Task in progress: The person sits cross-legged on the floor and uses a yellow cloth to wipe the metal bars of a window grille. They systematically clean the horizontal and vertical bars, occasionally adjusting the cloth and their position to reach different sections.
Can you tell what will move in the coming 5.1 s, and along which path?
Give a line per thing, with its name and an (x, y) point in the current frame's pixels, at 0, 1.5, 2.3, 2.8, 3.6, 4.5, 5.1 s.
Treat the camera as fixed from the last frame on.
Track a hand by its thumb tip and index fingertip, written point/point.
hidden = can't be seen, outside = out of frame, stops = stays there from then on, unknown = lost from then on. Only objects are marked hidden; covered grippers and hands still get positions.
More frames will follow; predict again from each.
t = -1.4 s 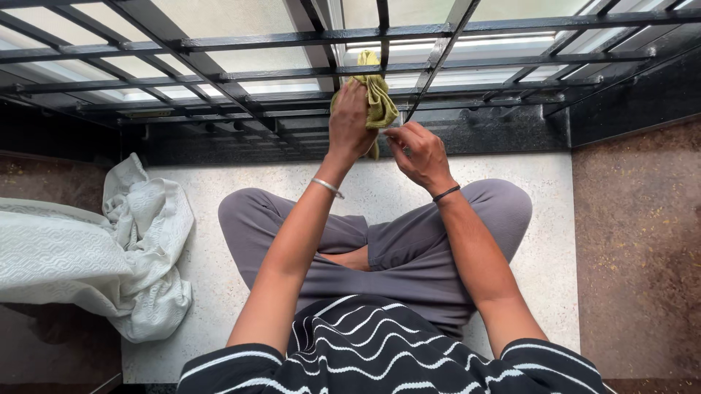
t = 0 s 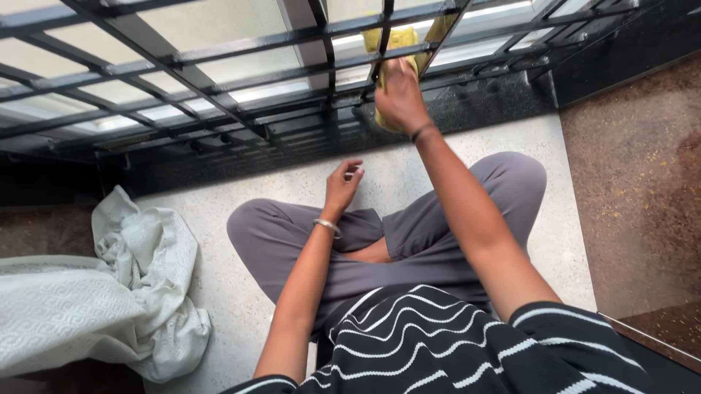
yellow cloth: (394, 66) (383, 99) (364, 126) (347, 132) (362, 118) (344, 164) (341, 162)
left hand: (362, 169)/(360, 160) (365, 181)/(351, 160) (366, 113)/(352, 106) (368, 92)/(364, 89) (375, 103)/(371, 96) (321, 152)/(313, 130) (320, 152)/(313, 130)
right hand: (384, 85)/(390, 63) (386, 113)/(384, 98) (373, 152)/(375, 131) (373, 158)/(373, 140) (372, 164)/(369, 148) (387, 118)/(369, 92) (383, 111)/(373, 90)

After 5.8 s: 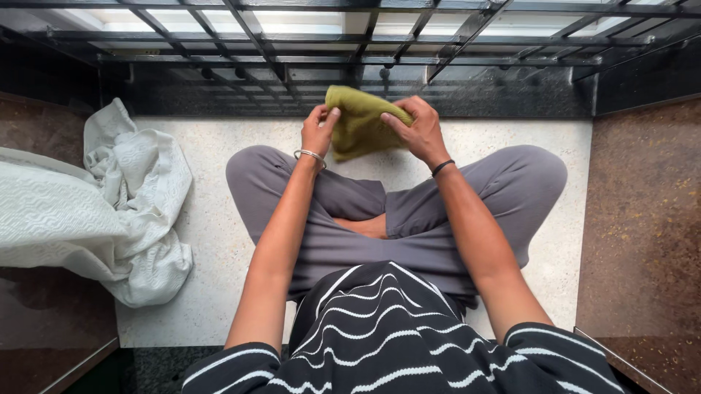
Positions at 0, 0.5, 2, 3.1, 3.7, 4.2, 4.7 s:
yellow cloth: (361, 123) (396, 147) (301, 52) (338, 91) (319, 86) (423, 96) (548, 107)
left hand: (341, 110)/(339, 102) (384, 131)/(382, 110) (332, 134)/(292, 92) (266, 123)/(235, 89) (277, 120)/(241, 85) (303, 110)/(271, 80) (390, 137)/(381, 90)
right hand: (386, 115)/(395, 109) (391, 131)/(399, 97) (271, 81)/(274, 35) (315, 122)/(307, 81) (299, 110)/(292, 78) (408, 117)/(395, 93) (535, 109)/(552, 79)

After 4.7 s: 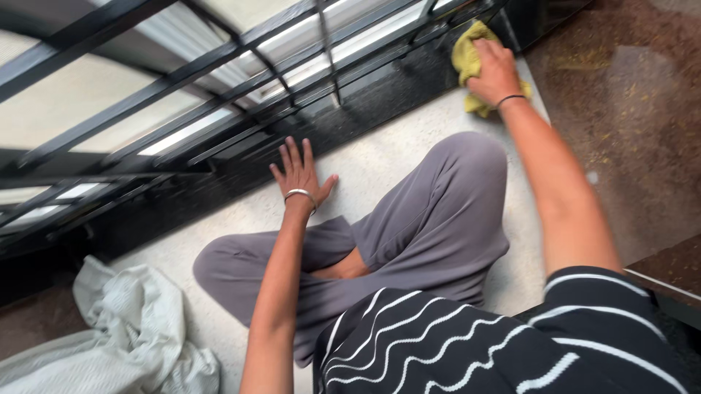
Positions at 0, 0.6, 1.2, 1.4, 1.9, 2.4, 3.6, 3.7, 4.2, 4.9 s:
yellow cloth: (480, 68) (450, 68) (414, 69) (402, 94) (433, 109) (442, 98) (236, 221) (248, 220) (276, 187) (242, 162)
left hand: (338, 179)/(305, 140) (354, 190)/(304, 144) (358, 185)/(308, 136) (360, 187)/(313, 137) (349, 198)/(321, 147) (306, 197)/(287, 165) (190, 221)/(181, 213) (200, 223)/(202, 218) (242, 193)/(257, 179) (276, 161)/(232, 141)
right hand: (469, 76)/(470, 38) (417, 94)/(413, 56) (380, 92)/(377, 79) (382, 125)/(359, 107) (404, 116)/(403, 102) (433, 84)/(435, 47) (249, 217)/(227, 203) (270, 208)/(245, 194) (338, 205)/(312, 199) (343, 194)/(329, 186)

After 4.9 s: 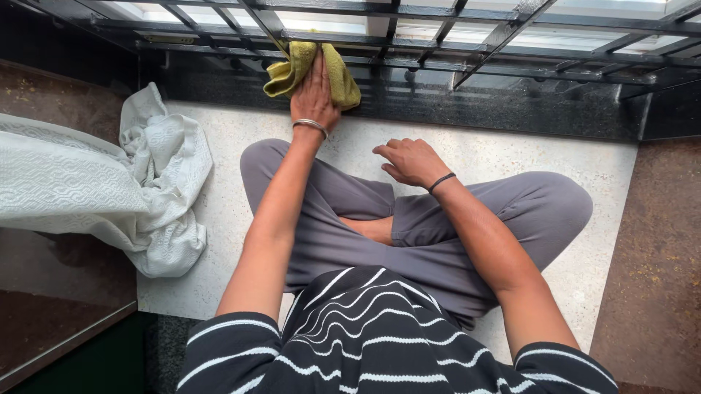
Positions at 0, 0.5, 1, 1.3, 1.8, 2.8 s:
yellow cloth: (313, 77) (313, 71) (322, 55) (321, 37) (359, 123) (351, 60)
left hand: (343, 98)/(321, 50) (343, 102)/(337, 58) (337, 82)/(325, 64) (324, 73)/(326, 45) (323, 128)/(343, 105) (266, 64)/(240, 39)
right hand: (385, 168)/(377, 152) (387, 176)/(379, 161) (383, 175)/(373, 160) (383, 177)/(374, 162) (372, 143)/(382, 96) (338, 73)/(326, 35)

